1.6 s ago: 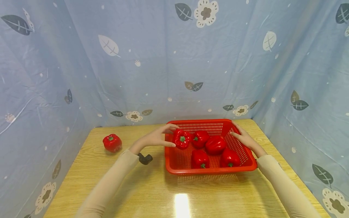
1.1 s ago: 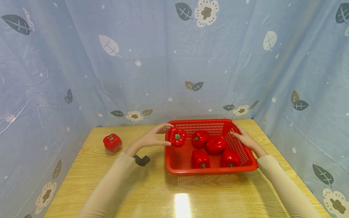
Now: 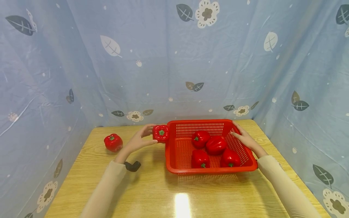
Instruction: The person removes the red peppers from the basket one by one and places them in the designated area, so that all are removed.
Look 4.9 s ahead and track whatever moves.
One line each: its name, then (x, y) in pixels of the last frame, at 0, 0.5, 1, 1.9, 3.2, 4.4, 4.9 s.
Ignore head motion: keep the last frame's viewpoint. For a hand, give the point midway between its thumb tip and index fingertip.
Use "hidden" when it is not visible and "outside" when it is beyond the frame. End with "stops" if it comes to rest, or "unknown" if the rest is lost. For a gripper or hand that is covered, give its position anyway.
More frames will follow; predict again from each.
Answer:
red bell pepper: (161, 134) (156, 134) (151, 136) (144, 140) (134, 150) (120, 154) (112, 157)
left hand: (157, 134) (152, 134) (147, 136) (140, 141) (129, 151) (114, 157) (105, 159)

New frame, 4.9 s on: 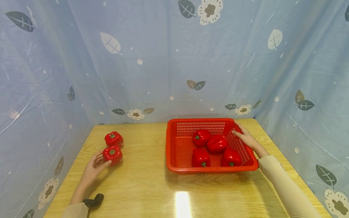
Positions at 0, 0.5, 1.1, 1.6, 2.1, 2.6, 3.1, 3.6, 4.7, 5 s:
red bell pepper: (112, 155) (108, 156) stops
left hand: (106, 157) (100, 158) (96, 160) (96, 160) (97, 160) (95, 159) (93, 156) (93, 152) (110, 139) (120, 136)

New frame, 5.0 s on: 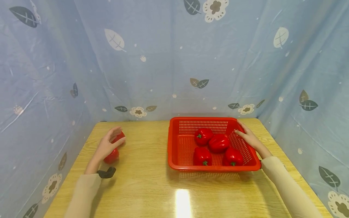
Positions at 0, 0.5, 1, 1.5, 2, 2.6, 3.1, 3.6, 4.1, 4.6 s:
left hand: (122, 134) (127, 131) (134, 130) (145, 129) (155, 129) (164, 128) (170, 125) (176, 121) (183, 118) (190, 120)

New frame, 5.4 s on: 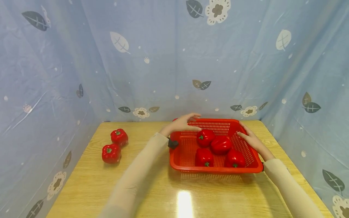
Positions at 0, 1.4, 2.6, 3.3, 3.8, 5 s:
red bell pepper: (205, 137) (205, 137) (206, 138) (206, 137) (205, 136) (204, 129)
left hand: (203, 123) (212, 130) (209, 134) (208, 135) (208, 134) (205, 127)

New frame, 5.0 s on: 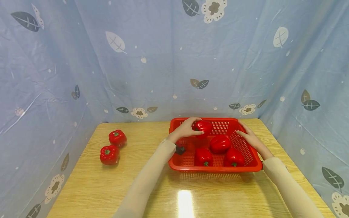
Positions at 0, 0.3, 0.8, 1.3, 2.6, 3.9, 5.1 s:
red bell pepper: (203, 129) (201, 127) (198, 124) (193, 121) (174, 115) (161, 124) (148, 128)
left hand: (204, 126) (202, 124) (199, 121) (194, 119) (173, 114) (159, 122) (147, 127)

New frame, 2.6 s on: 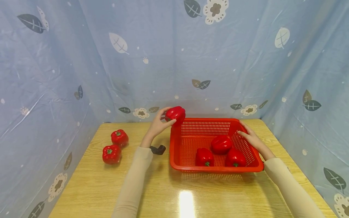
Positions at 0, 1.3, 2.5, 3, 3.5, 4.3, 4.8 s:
red bell pepper: (176, 115) (163, 124) (150, 127) (144, 129) (141, 132) stops
left hand: (174, 114) (161, 122) (148, 126) (144, 129) (140, 132) unknown

